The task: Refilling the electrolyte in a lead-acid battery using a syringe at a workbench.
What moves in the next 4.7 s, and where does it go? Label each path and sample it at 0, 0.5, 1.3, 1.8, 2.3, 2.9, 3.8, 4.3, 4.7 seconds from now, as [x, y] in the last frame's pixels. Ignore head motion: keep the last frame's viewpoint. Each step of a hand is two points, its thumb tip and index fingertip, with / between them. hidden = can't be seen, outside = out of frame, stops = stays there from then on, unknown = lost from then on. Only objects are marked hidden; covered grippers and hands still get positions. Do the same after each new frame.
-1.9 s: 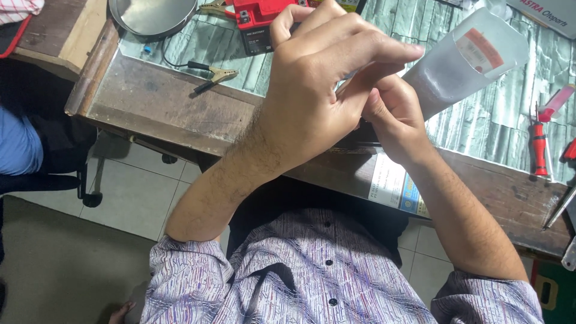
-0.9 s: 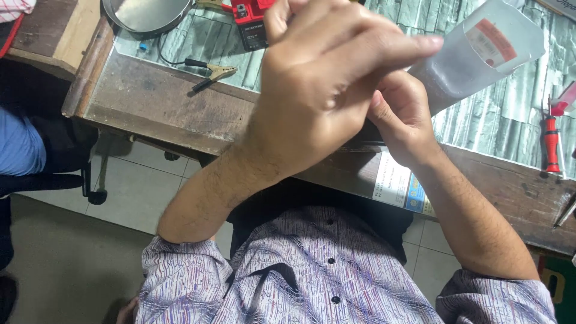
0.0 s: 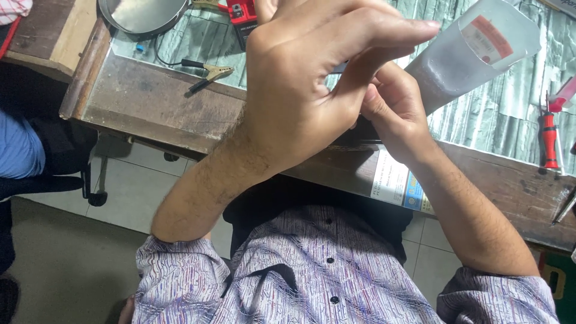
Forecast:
thin clear plastic syringe: [365, 86] [365, 86] hidden hidden hidden [373, 71] [464, 63] outside outside
left hand: [385, 26]/[427, 31] [392, 61]/[400, 62] [417, 23]/[430, 20] [379, 39]/[406, 47] [390, 54]/[394, 58] [370, 56]/[401, 58] [331, 77]/[325, 50] [314, 109]/[313, 91] [315, 110]/[314, 96]
right hand: [366, 88]/[347, 85] [365, 88]/[347, 95] [361, 94]/[344, 93] [352, 96]/[337, 95] [353, 94]/[336, 93] [358, 92]/[339, 92] [489, 61]/[443, 70] outside unknown

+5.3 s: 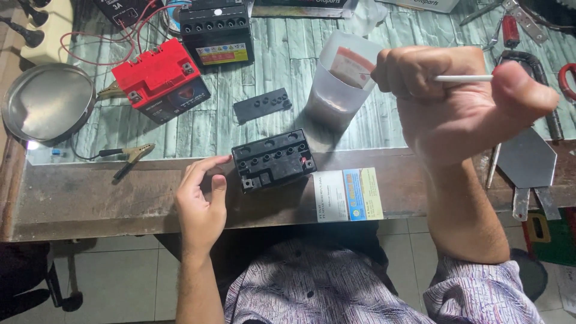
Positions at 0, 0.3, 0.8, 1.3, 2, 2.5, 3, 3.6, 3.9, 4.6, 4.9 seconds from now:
thin clear plastic syringe: [419, 77] [424, 74] [400, 63] [399, 68] [399, 72] [400, 67] [401, 79] [397, 75] [402, 82] [417, 87] [409, 88]
left hand: [223, 175]/[228, 161] [222, 173]/[228, 159] [363, 88]/[365, 68] [397, 67]/[384, 72] [387, 57]/[376, 72] [399, 54]/[381, 71] [393, 68]/[380, 77] [397, 60]/[383, 78] [403, 71]/[390, 77] [412, 66]/[400, 86] [406, 77]/[393, 81]
right hand: [511, 72]/[451, 89] [461, 57]/[449, 86] [453, 50]/[423, 64] [459, 61]/[425, 92] [534, 52]/[480, 87] [454, 57]/[421, 86] [531, 78]/[475, 116] [443, 73]/[414, 103] [526, 89]/[479, 130] [465, 88]/[432, 121] [536, 115]/[480, 153]

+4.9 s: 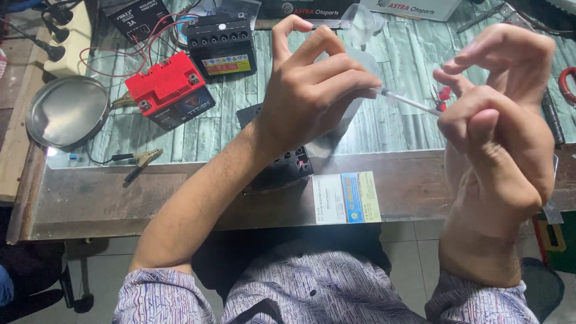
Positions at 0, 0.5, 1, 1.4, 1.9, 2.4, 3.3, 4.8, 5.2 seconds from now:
thin clear plastic syringe: [384, 93] [381, 90] [385, 68] [287, 92] [222, 135] [211, 141] [237, 124] [286, 225] [289, 234]
left hand: [384, 83]/[374, 86] [377, 79]/[368, 86] [377, 66]/[370, 72] [291, 94]/[252, 54] [222, 145]/[204, 131] [205, 138]/[189, 118] [219, 160]/[215, 145] [217, 210]/[212, 187] [234, 214]/[226, 141]
right hand: [484, 115]/[451, 151] [473, 93]/[438, 133] [459, 87]/[409, 52] [305, 137]/[306, 99] [225, 162]/[232, 138] [224, 153]/[234, 131] [231, 134]/[235, 122] [282, 209]/[280, 229] [284, 216]/[287, 242]

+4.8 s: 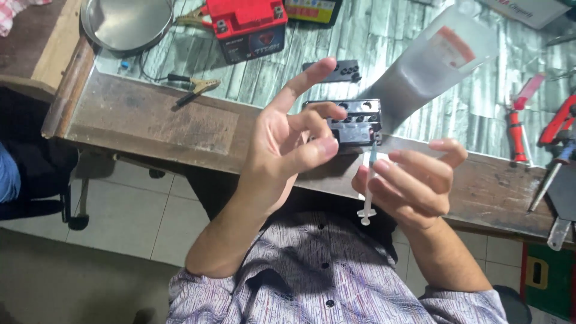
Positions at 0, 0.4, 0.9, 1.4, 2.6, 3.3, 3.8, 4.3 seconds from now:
thin clear plastic syringe: [370, 183] [372, 193] [369, 194] [386, 81] hidden hidden hidden hidden
left hand: [334, 142]/[329, 118] [356, 150]/[347, 76] [353, 156]/[325, 82] [315, 131]/[318, 111] [357, 80]/[364, 69] [360, 80]/[370, 69] [382, 60]/[399, 47] [390, 40]/[410, 17]
right hand: [366, 166]/[367, 185] [366, 174]/[373, 199] [363, 180]/[384, 205] [360, 93]/[365, 84] [327, 102]/[340, 108] [333, 108]/[337, 108] [335, 109]/[352, 117] [332, 108]/[338, 111]

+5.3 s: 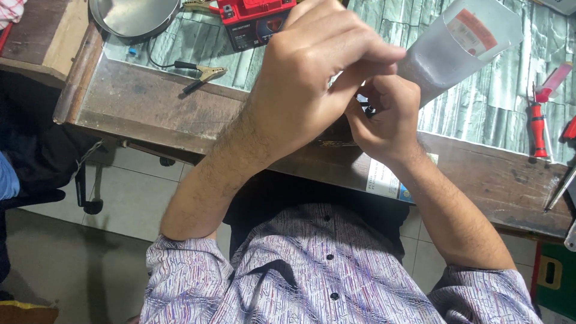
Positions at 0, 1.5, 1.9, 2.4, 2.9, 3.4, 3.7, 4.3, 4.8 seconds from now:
thin clear plastic syringe: hidden [363, 78] [364, 80] [364, 79] [365, 76] [366, 73] [355, 64] [368, 71] [368, 71]
left hand: [389, 55]/[394, 57] [368, 61]/[383, 49] [358, 53]/[396, 49] [359, 59]/[390, 49] [357, 46]/[417, 36] [368, 46]/[397, 37] [371, 68]/[384, 65] [374, 42]/[419, 18] [355, 57]/[397, 47]
right hand: [352, 91]/[362, 98] [348, 89]/[355, 87] [351, 95]/[368, 101] [348, 92]/[369, 100] [351, 96]/[366, 102] [349, 95]/[364, 100] [346, 90]/[344, 82] [349, 97]/[366, 102] [350, 96]/[372, 101]

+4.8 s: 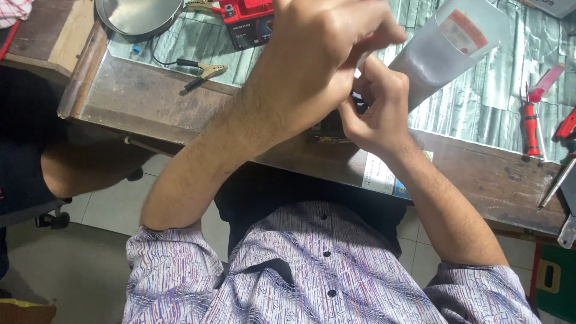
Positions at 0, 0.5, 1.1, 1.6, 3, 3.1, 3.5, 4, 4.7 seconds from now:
thin clear plastic syringe: [361, 65] [354, 71] hidden hidden hidden hidden hidden hidden [373, 64]
left hand: [348, 50]/[386, 39] [363, 47]/[374, 45] [360, 45]/[417, 14] [346, 45]/[388, 37] [398, 34]/[397, 34] [387, 42]/[403, 33] [374, 41]/[408, 30] [406, 33]/[427, 23] [396, 34]/[352, 8]
right hand: [346, 90]/[366, 95] [346, 87]/[351, 81] [351, 95]/[361, 96] [349, 90]/[367, 97] [358, 77]/[352, 94] [359, 77]/[349, 87] [356, 81]/[358, 82] [363, 83]/[355, 60] [358, 86]/[350, 64]

